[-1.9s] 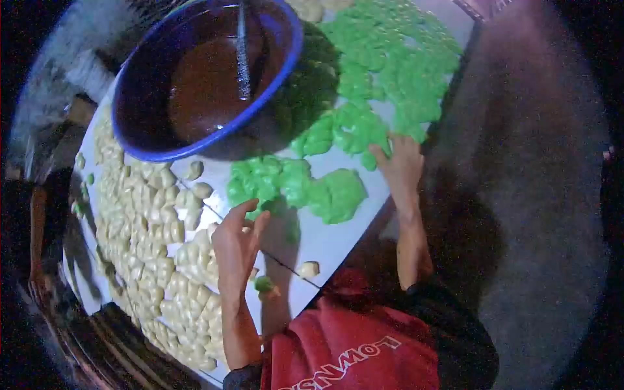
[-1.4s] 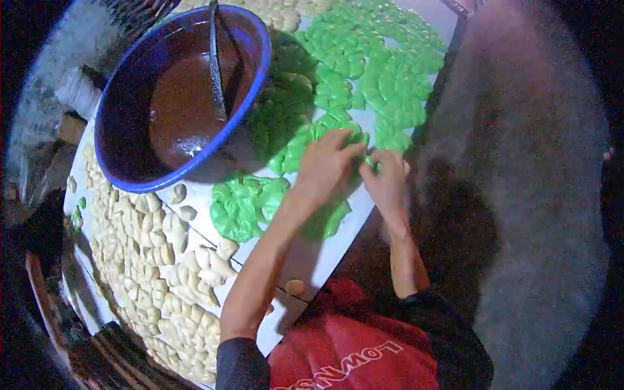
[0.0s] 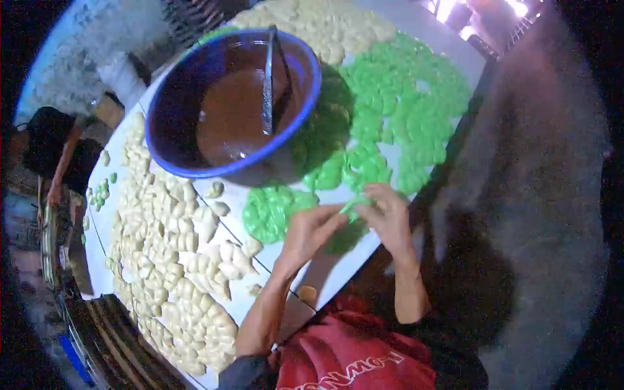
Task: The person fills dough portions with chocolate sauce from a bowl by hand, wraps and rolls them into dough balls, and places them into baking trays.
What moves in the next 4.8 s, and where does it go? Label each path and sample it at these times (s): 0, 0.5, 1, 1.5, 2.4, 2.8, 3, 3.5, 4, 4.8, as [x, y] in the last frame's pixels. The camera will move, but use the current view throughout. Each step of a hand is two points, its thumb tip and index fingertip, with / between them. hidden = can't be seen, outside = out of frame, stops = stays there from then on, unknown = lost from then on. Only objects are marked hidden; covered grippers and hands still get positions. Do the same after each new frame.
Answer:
green dough piece: [353, 207] [255, 225] [218, 156] [183, 169] [227, 291] [227, 300] [233, 303] [266, 326] [260, 324] [181, 388]
green and white dough ball pair: [265, 303] [265, 303] [265, 303] [265, 303] [265, 303] [265, 303] [265, 303] [265, 303] [270, 301] [175, 368]
left hand: [346, 220]/[342, 203] [281, 227]/[241, 182] [226, 261]/[226, 247] [207, 231]/[214, 215] [212, 283]/[218, 272] [224, 297]/[227, 285] [230, 307]/[235, 296] [248, 336]/[237, 322] [277, 330]/[244, 312] [179, 384]/[165, 378]
right hand: [358, 209]/[364, 195] [263, 210]/[256, 200] [220, 166]/[222, 159] [173, 146]/[178, 154] [231, 289]/[227, 279] [227, 298]/[229, 287] [236, 293]/[241, 284] [272, 324]/[274, 316] [273, 302]/[268, 291] [172, 375]/[165, 364]

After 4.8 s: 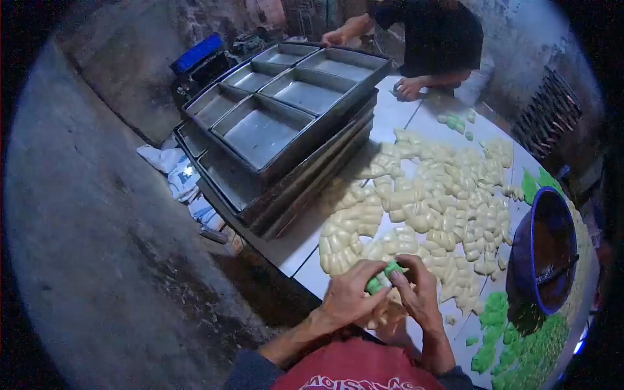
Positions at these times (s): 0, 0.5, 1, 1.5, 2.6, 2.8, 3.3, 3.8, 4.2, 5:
green dough piece: [374, 286] [397, 326] [417, 333] stops
green and white dough ball pair: [390, 272] [413, 322] [433, 334] stops
green dough piece: hidden hidden hidden hidden hidden [500, 371] [511, 377] [529, 387] [522, 364] [540, 255]
left hand: [386, 287]/[381, 262] [410, 330]/[415, 311] [433, 341]/[441, 311] [491, 352]/[503, 347] [503, 326]/[513, 320] [508, 344]/[521, 339] [501, 374]/[523, 366] [498, 380]/[515, 370] [515, 365]/[520, 355] [509, 313]/[509, 306]
right hand: [393, 274]/[398, 260] [421, 319]/[421, 317] [483, 359]/[487, 358] [496, 358]/[497, 358] [514, 355]/[517, 355] [510, 368]/[515, 369] [509, 374]/[513, 373] outside/[528, 389] [520, 365]/[523, 362] [538, 256]/[537, 250]

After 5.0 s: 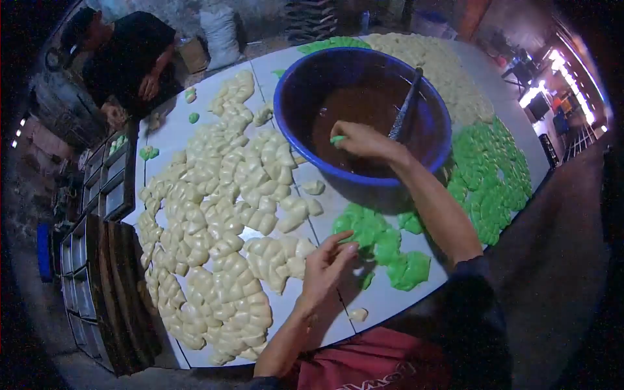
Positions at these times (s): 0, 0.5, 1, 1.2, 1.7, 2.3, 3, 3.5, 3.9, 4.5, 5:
green and white dough ball pair: [307, 320] [307, 320] [307, 320] [307, 320] [307, 320] [306, 317] [304, 314] [296, 314] [295, 315] stops
green dough piece: [338, 140] [347, 152] [351, 241] [346, 255] [323, 293] [329, 311] [328, 322] [323, 319] stops
white dough piece: hidden hidden hidden hidden hidden hidden [311, 283] [311, 283] [311, 283] [327, 273] [334, 271]
left hand: [352, 248]/[350, 233] [327, 244]/[328, 230] [329, 247]/[335, 239] [331, 264]/[333, 254] [317, 286]/[322, 278] [329, 324]/[334, 313] [286, 340]/[317, 316] [310, 331]/[286, 305] [302, 300]/[290, 276] [314, 268]/[316, 261] [314, 268]/[320, 263]
right hand: [338, 143]/[334, 137] [338, 135]/[337, 142] [364, 244]/[359, 227] [345, 275]/[349, 249] [328, 310]/[324, 293] [331, 307]/[342, 304] [325, 336]/[326, 322] [322, 329]/[321, 315] [326, 265]/[328, 251] [325, 267]/[328, 259] [326, 267]/[326, 257]

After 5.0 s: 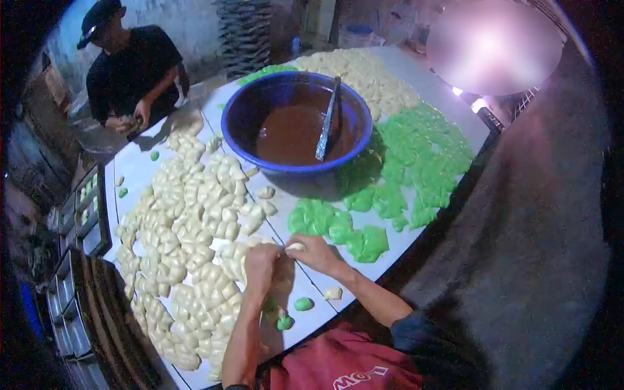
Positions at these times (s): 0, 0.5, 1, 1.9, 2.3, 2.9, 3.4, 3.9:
white dough piece: [294, 248] [299, 240] [234, 308] [237, 291] [271, 138] [269, 158] [272, 185] [254, 233]
left hand: [280, 257]/[283, 252] [297, 267]/[279, 237] [245, 308]/[235, 290] [270, 285]/[231, 261] [254, 267]/[249, 255] [257, 267]/[255, 258] [255, 202]/[272, 196] [254, 240]/[253, 232]
right hand: [289, 253]/[287, 245] [310, 252]/[301, 237] [250, 303]/[250, 294] [246, 274]/[242, 270] [269, 139]/[272, 136] [267, 162]/[270, 161] [275, 166]/[270, 168] [264, 246]/[261, 228]

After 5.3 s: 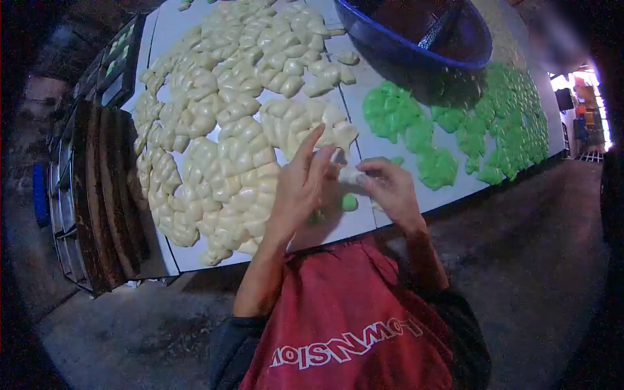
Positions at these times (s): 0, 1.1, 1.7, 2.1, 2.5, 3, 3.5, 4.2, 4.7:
white dough piece: [343, 134] [336, 128] [368, 129] [400, 146] [385, 128] [427, 89] [389, 28] [398, 38] [382, 23]
left hand: [327, 152]/[330, 145] [312, 156]/[317, 129] [344, 133]/[351, 127] [346, 134]/[352, 124] [371, 146]/[368, 126] [438, 117]/[408, 59] [392, 102]/[383, 85] [375, 56]/[391, 59] [332, 121]/[340, 112]
right hand: [360, 182]/[357, 171] [344, 147]/[350, 131] [359, 134]/[363, 126] [404, 144]/[394, 135] [382, 133]/[378, 121] [423, 94]/[416, 85] [386, 38]/[386, 36] [407, 23]/[396, 27] [379, 28]/[379, 32]

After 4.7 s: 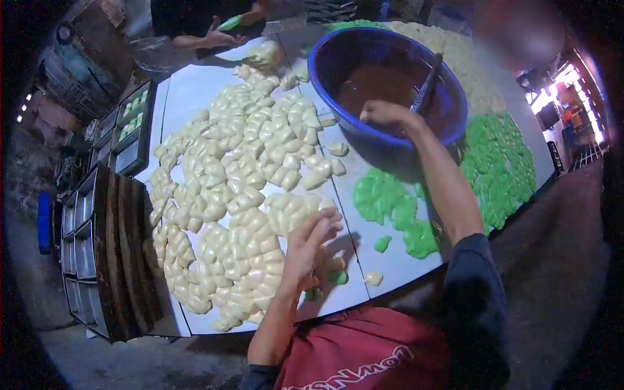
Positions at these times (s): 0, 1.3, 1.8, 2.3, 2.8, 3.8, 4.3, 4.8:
green dough piece: [313, 293] [313, 293] [313, 293] [313, 293] hidden hidden [218, 347] [95, 316]
green and white dough ball pair: hidden hidden hidden hidden hidden hidden [204, 342] [85, 309]
green dough piece: [338, 278] [338, 278] [338, 278] [338, 278] [336, 279] [330, 280] [240, 295] [96, 315]
white dough piece: [335, 264] [335, 264] [335, 264] [335, 264] hidden hidden [243, 281] hidden
white dough piece: [366, 115] [321, 207] [333, 221] [337, 239] [345, 289] [285, 299] [244, 303] hidden
left hand: [324, 221]/[331, 209] [322, 212]/[318, 201] [329, 228]/[332, 214] [332, 242]/[333, 237] [344, 273]/[344, 253] [310, 284]/[307, 269] [210, 361]/[211, 333] [93, 323]/[86, 296]
right hand: [363, 118]/[364, 121] [330, 218]/[330, 207] [338, 233]/[339, 218] [335, 243]/[339, 231] [344, 292]/[350, 280] [331, 291]/[324, 268] [249, 316]/[233, 280] [97, 327]/[91, 310]

